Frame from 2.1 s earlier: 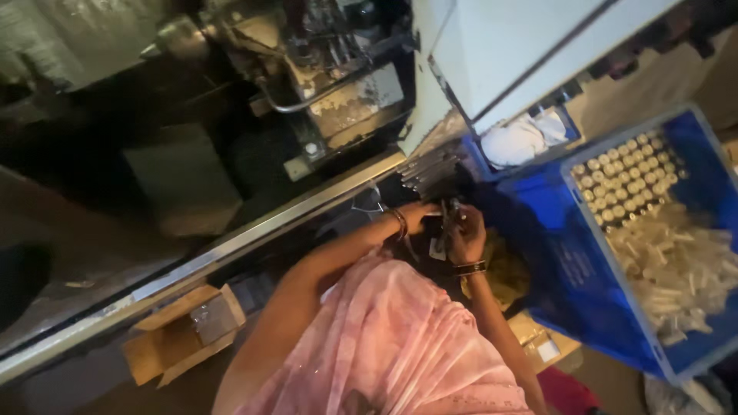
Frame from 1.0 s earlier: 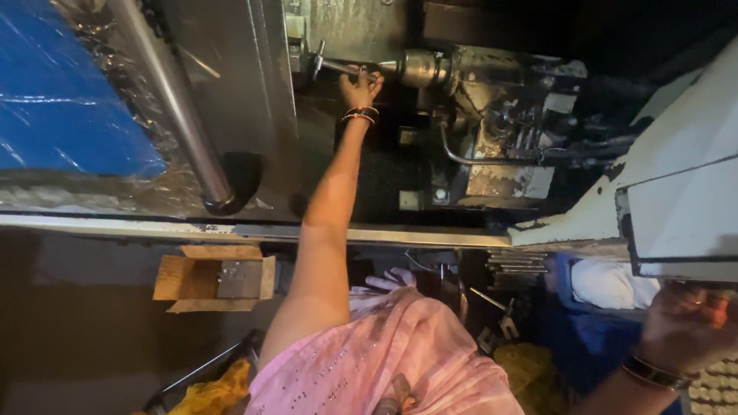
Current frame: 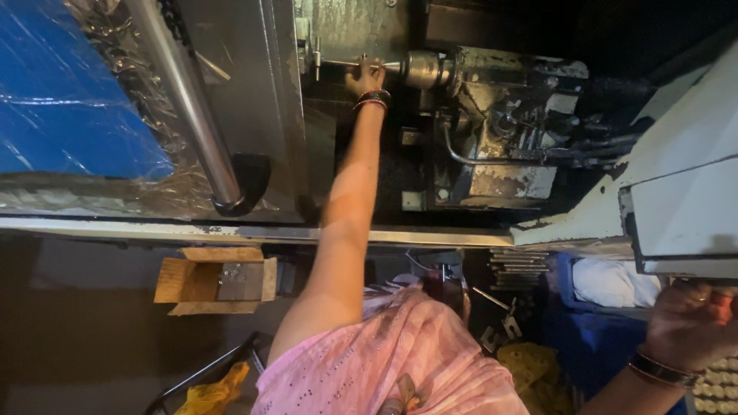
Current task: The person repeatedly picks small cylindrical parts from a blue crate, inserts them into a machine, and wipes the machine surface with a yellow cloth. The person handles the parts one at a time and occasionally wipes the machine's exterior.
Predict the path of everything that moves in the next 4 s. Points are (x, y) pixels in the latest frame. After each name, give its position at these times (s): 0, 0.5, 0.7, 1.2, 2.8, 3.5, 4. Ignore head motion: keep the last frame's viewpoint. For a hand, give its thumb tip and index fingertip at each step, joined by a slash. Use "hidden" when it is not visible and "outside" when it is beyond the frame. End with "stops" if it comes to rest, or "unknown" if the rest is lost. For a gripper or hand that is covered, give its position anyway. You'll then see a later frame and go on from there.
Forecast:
steel shaft with drive clamp: (348, 65) (343, 88) (354, 68) (353, 73) hidden hidden hidden
sliding machine door with blue window: (141, 113) (141, 113) (141, 113) (141, 113) hidden (410, 118) (408, 129)
polished steel shaft: (490, 299) (490, 299) (490, 299) (490, 299) (502, 308) (491, 311) (493, 301)
left hand: (363, 45)/(345, 53) (368, 51)/(360, 46) (375, 39)/(368, 35) (375, 46)/(369, 41) unknown
right hand: outside/(715, 300) (692, 305)/(673, 307) (718, 307)/(707, 306) (725, 325)/(707, 312) (505, 306)/(504, 300) (500, 312)/(496, 311) (496, 305)/(503, 300)

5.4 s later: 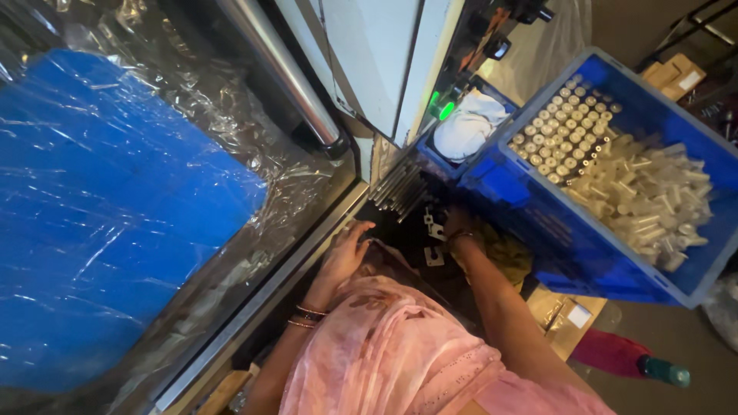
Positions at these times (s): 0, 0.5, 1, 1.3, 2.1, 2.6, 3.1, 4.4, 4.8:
dull steel shaft: hidden hidden hidden hidden (391, 220) (394, 240) hidden hidden hidden
small metal drive clamp: (428, 217) (428, 217) (428, 217) (428, 217) (428, 217) (428, 217) (428, 217) (417, 235) (413, 227)
left hand: (369, 241)/(371, 224) (371, 240)/(374, 223) (374, 248)/(376, 230) (371, 253)/(371, 234) (388, 252)/(372, 241) (400, 249)/(376, 240) (352, 222)/(334, 234) (364, 229)/(369, 236) (364, 233)/(371, 238)
right hand: (438, 210)/(441, 205) (423, 208)/(424, 204) (398, 220)/(404, 221) (402, 197)/(412, 191) (395, 217)/(396, 208) (406, 242)/(402, 235) (432, 230)/(436, 228) (412, 233)/(412, 231) (411, 227)/(413, 230)

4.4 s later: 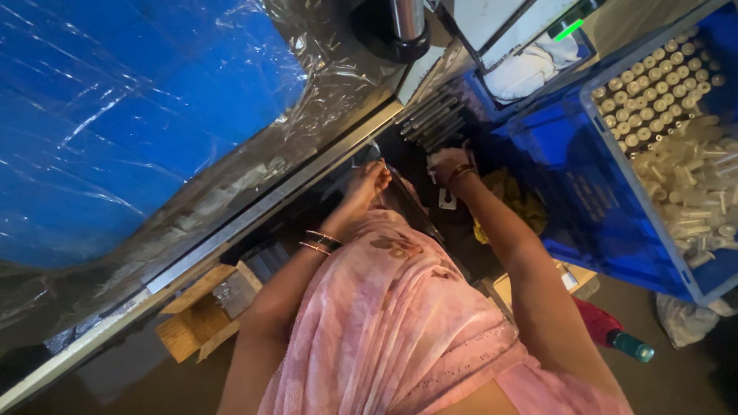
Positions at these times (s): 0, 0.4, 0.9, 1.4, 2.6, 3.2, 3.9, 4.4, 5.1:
polished steel shaft: (475, 169) (475, 169) (475, 169) (475, 169) (464, 159) (469, 167) (455, 163) (446, 168) (435, 177)
flat H-shaped snap gauge: (462, 173) (462, 173) (462, 173) (462, 173) hidden (431, 166) (444, 172) (444, 171) (430, 172)
left hand: (385, 154)/(388, 162) (383, 158)/(388, 164) (420, 153)/(428, 170) (433, 157)/(442, 178) (425, 165)/(434, 176) (428, 165)/(433, 162) (435, 176)/(439, 182) (433, 172)/(438, 168) (435, 175)/(435, 162)
right hand: (432, 169)/(433, 166) (435, 162)/(435, 165) (466, 167)/(463, 164) (474, 171)/(478, 170) (452, 168)/(457, 159) (472, 179)/(470, 166) (440, 187)/(451, 162) (428, 179)/(439, 166) (434, 185)/(434, 170)

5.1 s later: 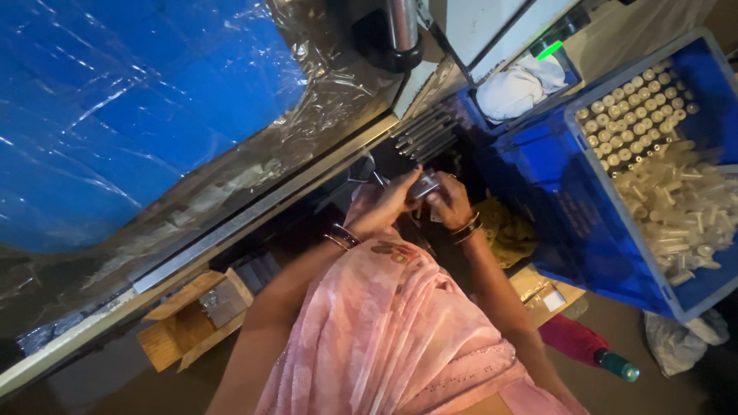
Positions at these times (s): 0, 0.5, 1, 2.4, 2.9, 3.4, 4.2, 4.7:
polished steel shaft: (428, 189) (436, 190) (437, 196) (456, 178) (447, 219) (451, 177) (439, 180) (410, 196)
flat H-shaped snap gauge: (423, 186) (430, 185) (423, 183) (415, 183) (425, 183) (430, 180) (432, 194) (402, 199)
left hand: (428, 187)/(428, 175) (431, 166)/(428, 181) (410, 158)/(409, 176) (416, 181)/(416, 187) (423, 188)/(428, 181) (419, 183)/(426, 185) (418, 189)/(423, 198) (407, 177)/(409, 195)
right hand: (426, 196)/(427, 182) (426, 199)/(427, 194) (433, 192)/(437, 199) (445, 176)/(437, 180) (442, 210)/(448, 213) (430, 199)/(444, 172) (417, 202)/(440, 168) (409, 209)/(411, 185)

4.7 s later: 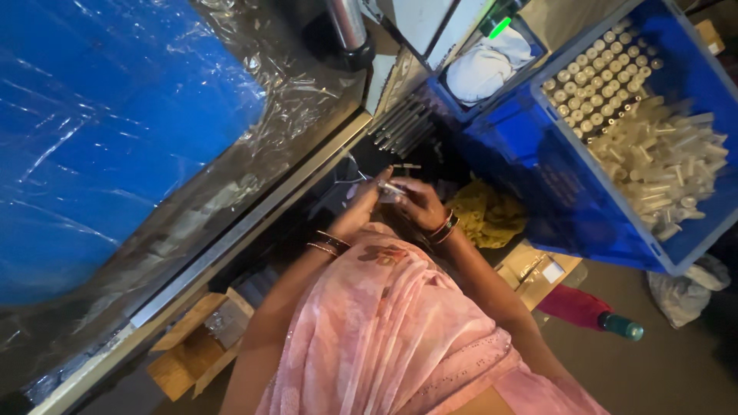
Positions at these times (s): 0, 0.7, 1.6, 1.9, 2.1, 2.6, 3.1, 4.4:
polished steel shaft: (394, 190) (455, 173) (451, 171) (449, 161) (429, 166) (424, 181) (424, 178) (449, 170)
flat H-shaped snap gauge: (389, 194) (378, 184) hidden hidden hidden (394, 213) hidden (384, 200)
flat U-shaped snap gauge: hidden hidden hidden (429, 185) (421, 200) (417, 181) (392, 183) hidden
left hand: (390, 172)/(395, 190) (371, 162)/(390, 163) (401, 181)/(403, 179) (412, 189)/(413, 176) (415, 194)/(415, 191) (405, 184)/(411, 187) (385, 165)/(394, 174) (383, 166)/(387, 181)
right hand: (395, 204)/(394, 179) (447, 169)/(454, 168) (442, 171)/(452, 171) (434, 179)/(443, 170) (419, 181)/(426, 174) (405, 200)/(416, 174) (415, 186)/(424, 184) (423, 174)/(434, 173)

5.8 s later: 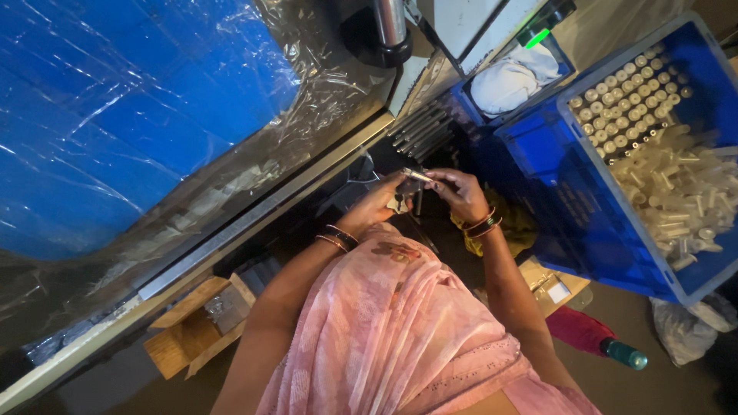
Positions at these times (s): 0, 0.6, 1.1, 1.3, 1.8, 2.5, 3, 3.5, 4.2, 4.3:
polished steel shaft: (422, 179) (430, 165) (405, 192) (395, 200) (489, 192) (666, 161) (646, 155) (613, 172) (598, 177) (596, 175)
flat H-shaped snap gauge: (398, 203) (405, 207) (382, 210) (395, 207) (420, 201) hidden hidden hidden hidden hidden
flat U-shaped snap gauge: (408, 188) (427, 183) (426, 189) (425, 192) (424, 197) hidden hidden hidden hidden hidden
left hand: (405, 175)/(413, 180) (409, 185)/(417, 186) (390, 200)/(395, 196) (394, 184)/(395, 196) (433, 192)/(430, 196) (489, 171)/(489, 166) (633, 127)/(652, 124) (604, 131)/(642, 125) (596, 105)/(631, 87) (598, 104)/(631, 86)
right hand: (433, 184)/(429, 173) (419, 196)/(432, 166) (391, 205)/(398, 188) (390, 205)/(389, 208) (475, 197)/(476, 200) (671, 168)/(676, 164) (649, 157)/(655, 147) (614, 182)/(617, 166) (604, 184)/(601, 170) (608, 184)/(600, 171)

